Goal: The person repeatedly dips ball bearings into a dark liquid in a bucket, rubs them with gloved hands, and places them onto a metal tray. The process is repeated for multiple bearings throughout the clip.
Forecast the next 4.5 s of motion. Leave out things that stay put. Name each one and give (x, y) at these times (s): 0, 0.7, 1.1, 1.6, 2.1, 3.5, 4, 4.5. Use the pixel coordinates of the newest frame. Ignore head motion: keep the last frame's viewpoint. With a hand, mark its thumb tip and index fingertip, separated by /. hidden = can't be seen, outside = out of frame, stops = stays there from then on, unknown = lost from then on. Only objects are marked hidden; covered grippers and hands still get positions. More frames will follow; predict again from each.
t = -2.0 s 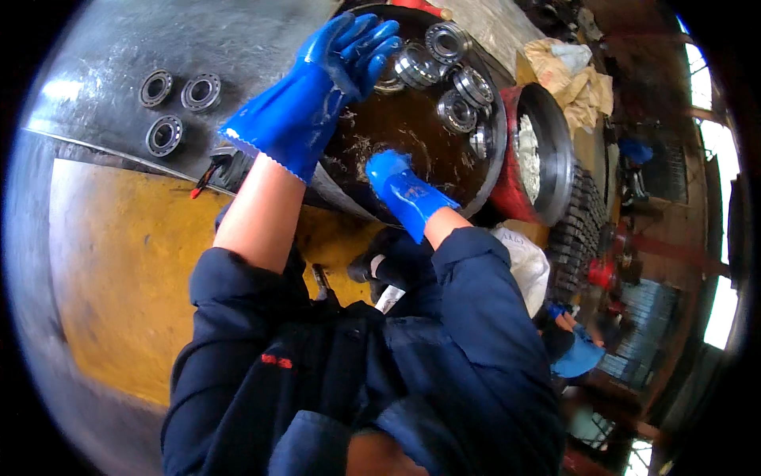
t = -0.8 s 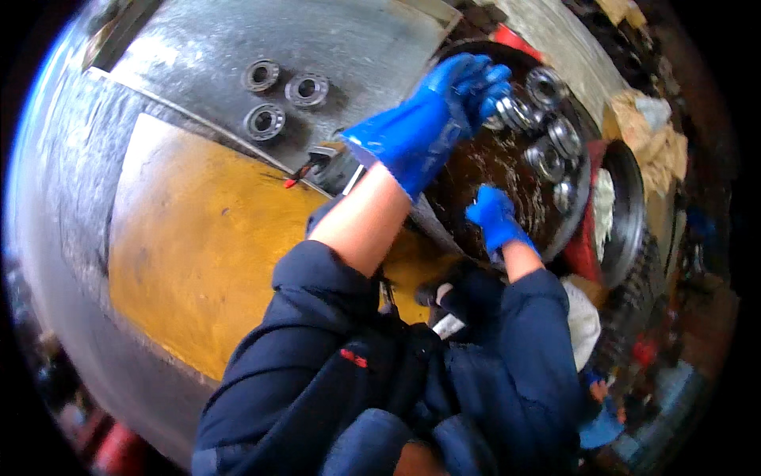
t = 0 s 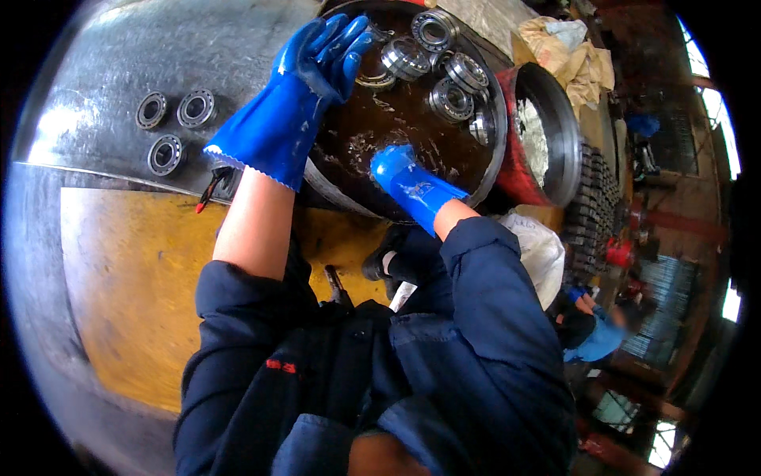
left hand: (309, 30)/(327, 16) (341, 58)/(351, 32) (339, 57)/(361, 35) (342, 59)/(355, 33) (343, 59)/(357, 36) (339, 59)/(356, 31) (343, 58)/(353, 37) (321, 38)/(339, 22)
right hand: (382, 176)/(381, 165) (379, 175)/(379, 165) (379, 175)/(376, 165) (378, 175)/(374, 168) (376, 179)/(376, 166) (370, 172)/(367, 161) stops

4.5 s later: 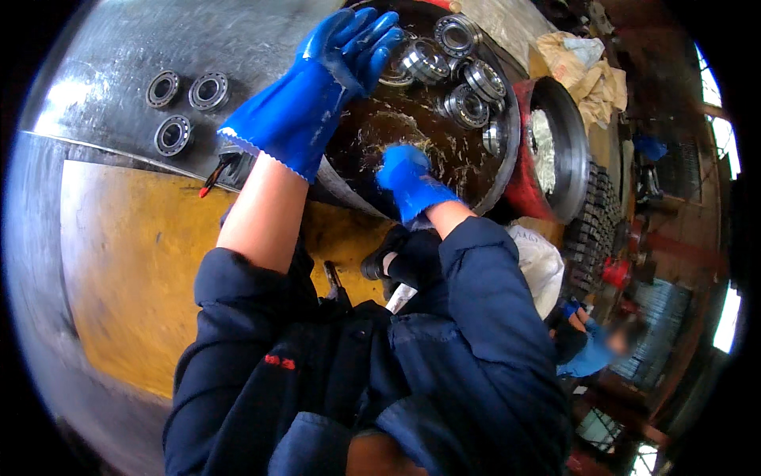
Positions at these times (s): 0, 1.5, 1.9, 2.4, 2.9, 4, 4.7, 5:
right hand: (382, 172)/(385, 164) (409, 171)/(414, 161) (406, 165)/(405, 156) (396, 165)/(398, 154) (398, 167)/(402, 157) (404, 167)/(407, 157) (396, 175)/(395, 166) (397, 177)/(399, 165)

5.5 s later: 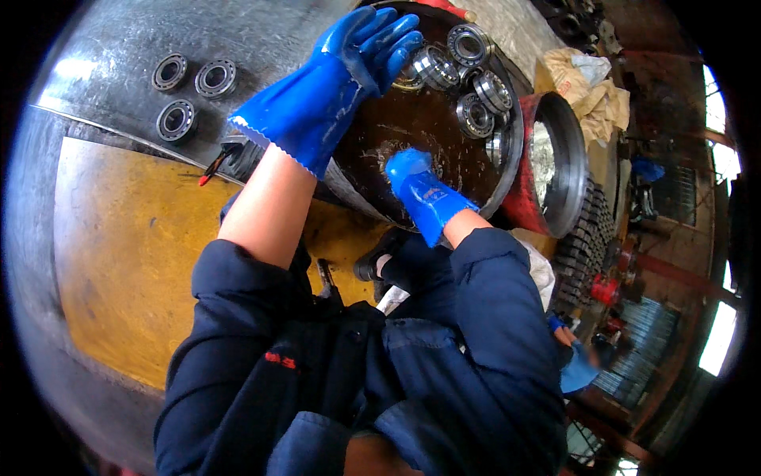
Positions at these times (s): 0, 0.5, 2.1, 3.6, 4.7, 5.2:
left hand: (353, 20)/(389, 9) (358, 18)/(392, 10) (352, 16)/(384, 5) (380, 32)/(398, 17) (389, 46)/(404, 33) (408, 57)/(425, 29)
right hand: (390, 175)/(390, 166) (396, 160)/(396, 158) (393, 171)/(395, 164) (405, 182)/(406, 176) (399, 185)/(400, 174) (419, 162)/(425, 159)

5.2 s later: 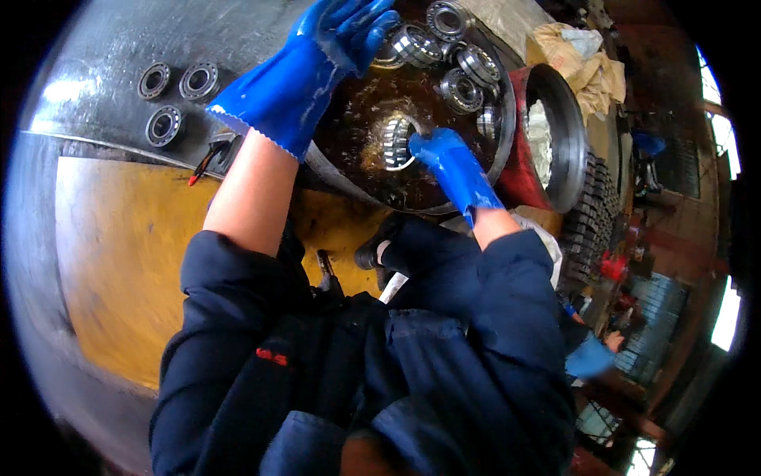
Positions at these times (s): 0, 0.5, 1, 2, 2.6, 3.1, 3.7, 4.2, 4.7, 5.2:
steel roller bearing: (401, 143) (426, 129) (441, 109) (415, 125) (416, 119) (413, 117) (421, 118) (414, 119) (432, 133) (426, 135)
left hand: (380, 35)/(394, 5) (358, 60)/(373, 60) (376, 87)/(390, 92) (390, 106)/(398, 81) (381, 71)/(411, 90) (395, 73)/(421, 89) (395, 68)/(416, 80) (402, 81)/(411, 83) (434, 119)/(444, 98) (441, 102)/(437, 101)
right hand: (407, 142)/(415, 140) (449, 138)/(445, 138) (474, 130)/(465, 123) (437, 132)/(443, 125) (453, 133)/(441, 123) (482, 121)/(448, 109) (481, 117)/(448, 102) (470, 116)/(449, 106) (454, 118)/(449, 111) (461, 111)/(443, 111)

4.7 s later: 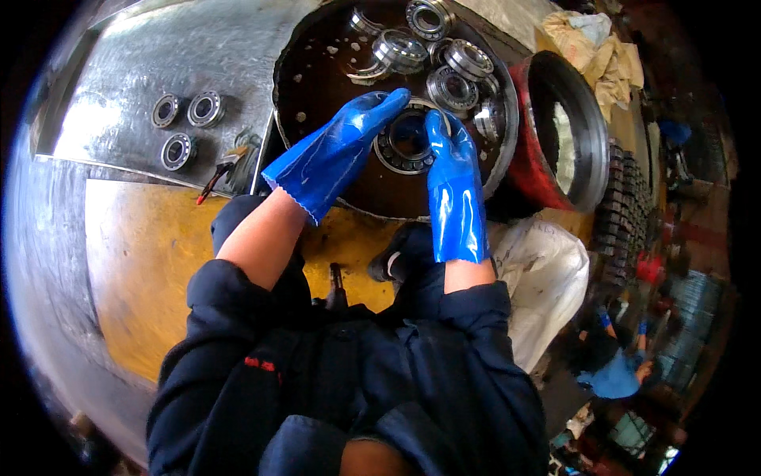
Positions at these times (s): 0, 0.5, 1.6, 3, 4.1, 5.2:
steel roller bearing: (408, 136) (395, 138) (383, 132) (353, 115) (167, 137) (141, 130)
left hand: (401, 119)/(412, 96) (403, 101)/(407, 100) (401, 101)/(408, 101) (366, 81)/(377, 84) (171, 135)/(173, 124) (258, 48)/(270, 45)
right hand: (432, 116)/(429, 110) (437, 108)/(423, 111) (422, 101)/(410, 108) (400, 90)/(406, 92) (427, 120)/(421, 121) (365, 171)/(376, 155)

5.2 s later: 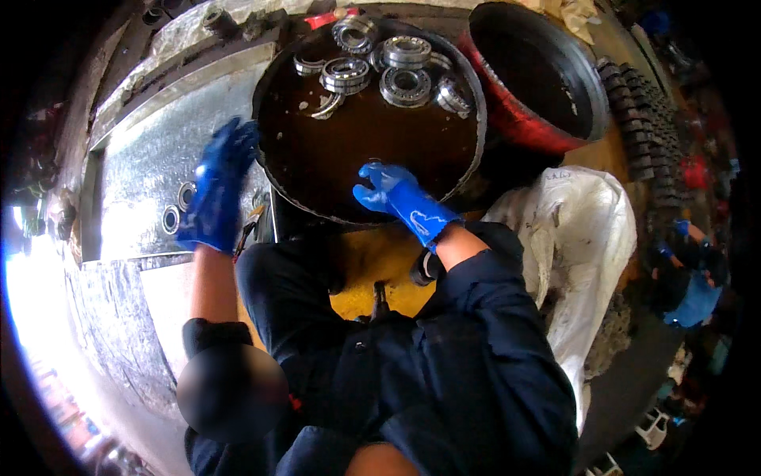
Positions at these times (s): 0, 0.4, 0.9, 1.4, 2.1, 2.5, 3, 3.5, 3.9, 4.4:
steel roller bearing: (405, 86) (405, 86) (423, 86) (391, 123) hidden hidden hidden hidden hidden hidden
left hand: (226, 130)/(236, 122) (307, 122)/(316, 114) (265, 111)/(282, 96) (262, 104)/(279, 89) (257, 107)/(272, 89) (266, 101)/(280, 85) (262, 103)/(276, 91) (260, 107)/(277, 91) (265, 105)/(281, 92) (260, 101)/(273, 89)
right hand: (358, 190)/(366, 173) (395, 137)/(399, 104) (433, 82)/(425, 69) (387, 129)/(401, 105) (374, 182)/(380, 175) (388, 183)/(391, 173) (383, 183)/(395, 171) (388, 181)/(402, 174) (386, 182)/(396, 172) (396, 182)/(395, 175)

